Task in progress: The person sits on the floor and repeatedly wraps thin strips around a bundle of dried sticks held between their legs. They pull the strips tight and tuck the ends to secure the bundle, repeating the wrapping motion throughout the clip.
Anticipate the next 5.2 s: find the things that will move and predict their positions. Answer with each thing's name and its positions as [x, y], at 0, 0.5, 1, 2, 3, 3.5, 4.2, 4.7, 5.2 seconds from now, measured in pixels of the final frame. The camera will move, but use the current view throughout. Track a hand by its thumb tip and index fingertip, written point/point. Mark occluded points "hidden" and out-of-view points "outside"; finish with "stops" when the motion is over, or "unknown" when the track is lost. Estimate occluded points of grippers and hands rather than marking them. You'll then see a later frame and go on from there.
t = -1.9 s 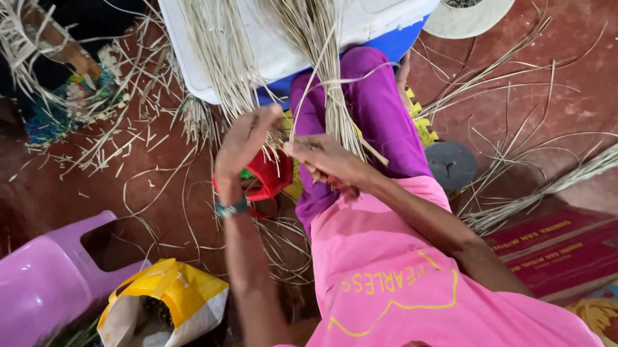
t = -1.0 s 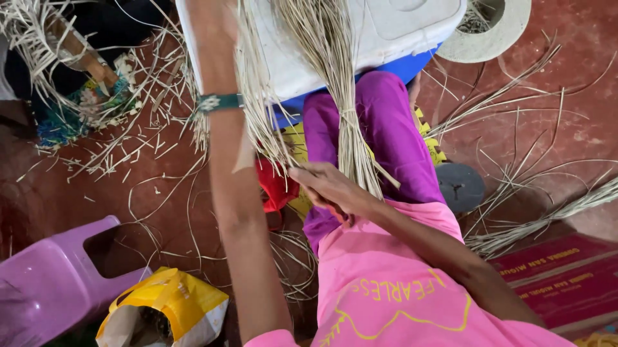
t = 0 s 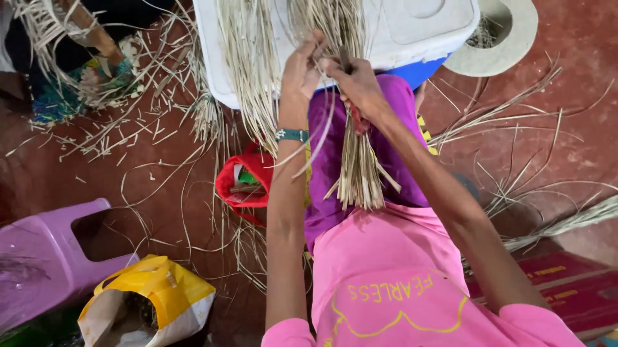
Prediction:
red-handled knife: [353, 104] [411, 136] [486, 156] [523, 147] [595, 131] [452, 185] [418, 139] [410, 126] [406, 105]
thin dried strip: [331, 101] [369, 152] [451, 168] [399, 146] [464, 89] [406, 80] [404, 80] [391, 77] [400, 80]
left hand: [316, 38]/[323, 35] [300, 28]/[316, 17] [297, 30]/[312, 43] [325, 114]/[325, 114] [371, 76]/[379, 71] [334, 94]/[346, 90] [340, 93]/[351, 90] [332, 88]/[344, 88] [345, 81]/[356, 74]
right hand: [328, 67]/[328, 63] [404, 77]/[396, 72] [498, 106]/[486, 108] [549, 81]/[531, 69] [564, 109]/[552, 103] [476, 149]/[453, 153] [443, 102]/[426, 105] [426, 74]/[412, 91] [409, 79]/[400, 89]

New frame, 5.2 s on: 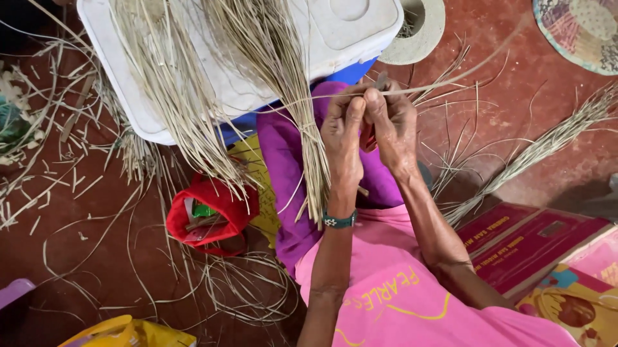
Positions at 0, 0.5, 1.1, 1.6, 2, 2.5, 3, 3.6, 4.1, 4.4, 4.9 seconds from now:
red-handled knife: [372, 118] [366, 127] [356, 137] [360, 147] [404, 172] [496, 120] [403, 92] [390, 96] [405, 133] [492, 228] [378, 99]
thin dried strip: [362, 94] [360, 98] [345, 114] [364, 119] [366, 125] [325, 142] [353, 109] [348, 111] [355, 100] [326, 102] [330, 106]
left hand: [305, 106]/[315, 96] [350, 99]/[354, 106] [312, 107]/[326, 112] [309, 76]/[324, 87] [286, 61]/[288, 70] [285, 60]/[284, 68] [330, 39]/[343, 54] [325, 38]/[335, 53] [317, 18]/[331, 34] [260, 23]/[265, 24] [305, 26]/[321, 42]
right hand: [370, 91]/[361, 101] [371, 91]/[360, 113] [351, 111]/[349, 137] [369, 122]/[360, 137] [414, 163]/[413, 173] [492, 114]/[498, 119] [346, 111]/[375, 92] [338, 110]/[355, 98] [366, 140]/[372, 135] [453, 208]/[467, 200] [350, 102]/[371, 91]

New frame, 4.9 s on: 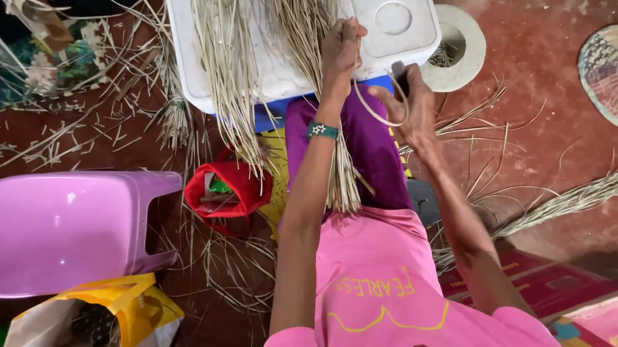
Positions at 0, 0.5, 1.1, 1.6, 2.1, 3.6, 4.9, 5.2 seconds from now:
red-handled knife: [404, 92] [491, 106] [430, 102] [434, 129] [525, 167] [413, 139] [416, 149] [417, 150]
thin dried strip: [359, 94] [369, 72] [393, 94] [388, 102] [370, 86] [393, 92] stops
left hand: [353, 19]/[363, 36] [348, 14]/[357, 30] [395, 40]/[389, 56] [377, 28]/[375, 45] [354, 27]/[348, 43] [408, 110]/[403, 111] [397, 111]/[396, 111] [398, 108]/[397, 109]
right hand: [377, 88]/[398, 84] [480, 103]/[490, 94] [386, 105]/[406, 93] [395, 127]/[402, 127] [548, 164]/[549, 147] [397, 117]/[394, 126] [405, 127]/[395, 137] [407, 130]/[395, 136]

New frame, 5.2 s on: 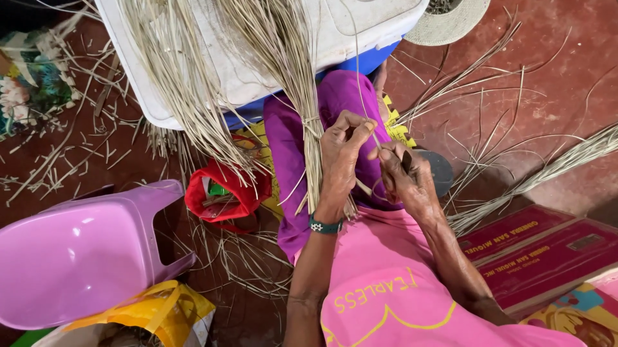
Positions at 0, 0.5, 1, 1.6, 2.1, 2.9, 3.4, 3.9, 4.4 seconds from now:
red-handled knife: [400, 173] [402, 180] [393, 187] [393, 197] [415, 175] [376, 157] [361, 141] [321, 131] [491, 113]
thin dried strip: [363, 101] [358, 100] [340, 94] [335, 104] [393, 96] [354, 121] [333, 121] [299, 179] [435, 180]
left hand: [373, 125]/[372, 124] [367, 117]/[365, 118] [346, 102]/[345, 102] [325, 76]/[323, 80] [371, 91]/[351, 61] [339, 176]/[348, 183] [325, 219]/[336, 228] [308, 267]/[318, 274] [361, 264]/[354, 284]
right hand: [385, 151]/[373, 157] [382, 160]/[370, 165] [373, 171]/[362, 177] [371, 185]/[359, 190] [391, 161]/[384, 159] [349, 148]/[341, 146] [338, 127]/[330, 130] [296, 116]/[289, 119] [541, 85]/[503, 72]

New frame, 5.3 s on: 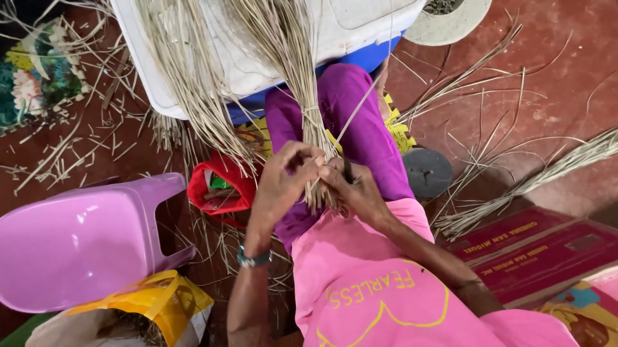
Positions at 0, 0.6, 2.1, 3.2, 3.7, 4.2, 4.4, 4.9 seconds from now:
red-handled knife: [346, 179] [341, 183] [325, 219] [401, 163] [402, 163] [424, 158] [426, 157] [431, 139]
thin dried strip: [352, 116] [343, 112] [336, 99] [390, 125] [395, 129] [404, 148] [400, 155] [395, 158]
left hand: [323, 161]/[322, 154] [335, 158]/[331, 157] [336, 99]/[338, 103] [362, 149]/[362, 149] [368, 158]/[372, 157] [384, 182]/[390, 176] [378, 193]/[383, 188] [362, 213]/[367, 209]
right hand: [319, 170]/[320, 185] [318, 173]/[320, 188] [305, 212]/[307, 223] [379, 146]/[377, 145] [380, 145]/[379, 148] [407, 141]/[403, 141] [408, 139]/[404, 139] [416, 122]/[412, 121]

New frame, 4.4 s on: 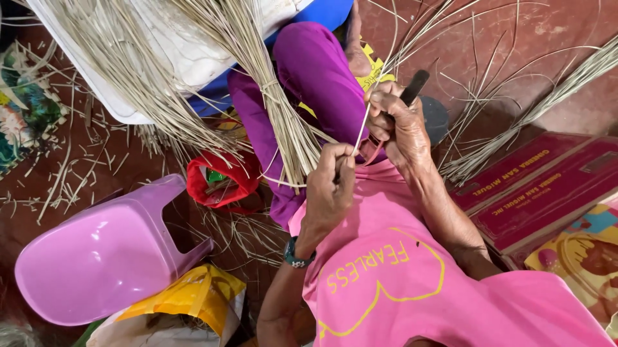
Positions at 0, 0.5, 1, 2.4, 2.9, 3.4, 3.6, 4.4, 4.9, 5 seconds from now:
red-handled knife: [397, 112] [397, 91] [409, 35] [308, 204] [285, 238] [305, 228] [390, 118] [376, 121] [394, 106] [377, 118]
thin dried strip: [367, 116] [361, 121] [361, 127] [320, 96] [341, 80] [332, 53] [370, 86] [346, 95] [349, 100] [348, 94]
left hand: [350, 163]/[356, 156] [338, 186]/[344, 181] [324, 220]/[332, 219] [314, 120]/[316, 119] [336, 99]/[334, 101] [329, 69]/[326, 76] [344, 93]/[346, 104] [334, 117]/[338, 120] [323, 125]/[333, 127] [325, 122]/[333, 125]
right hand: [373, 96]/[370, 97] [377, 75]/[373, 75] [399, 7]/[395, 10] [293, 198]/[290, 203] [274, 240]/[263, 231] [290, 226]/[286, 232] [355, 99]/[356, 104] [347, 108]/[348, 107] [364, 86]/[363, 88] [346, 101]/[347, 102]

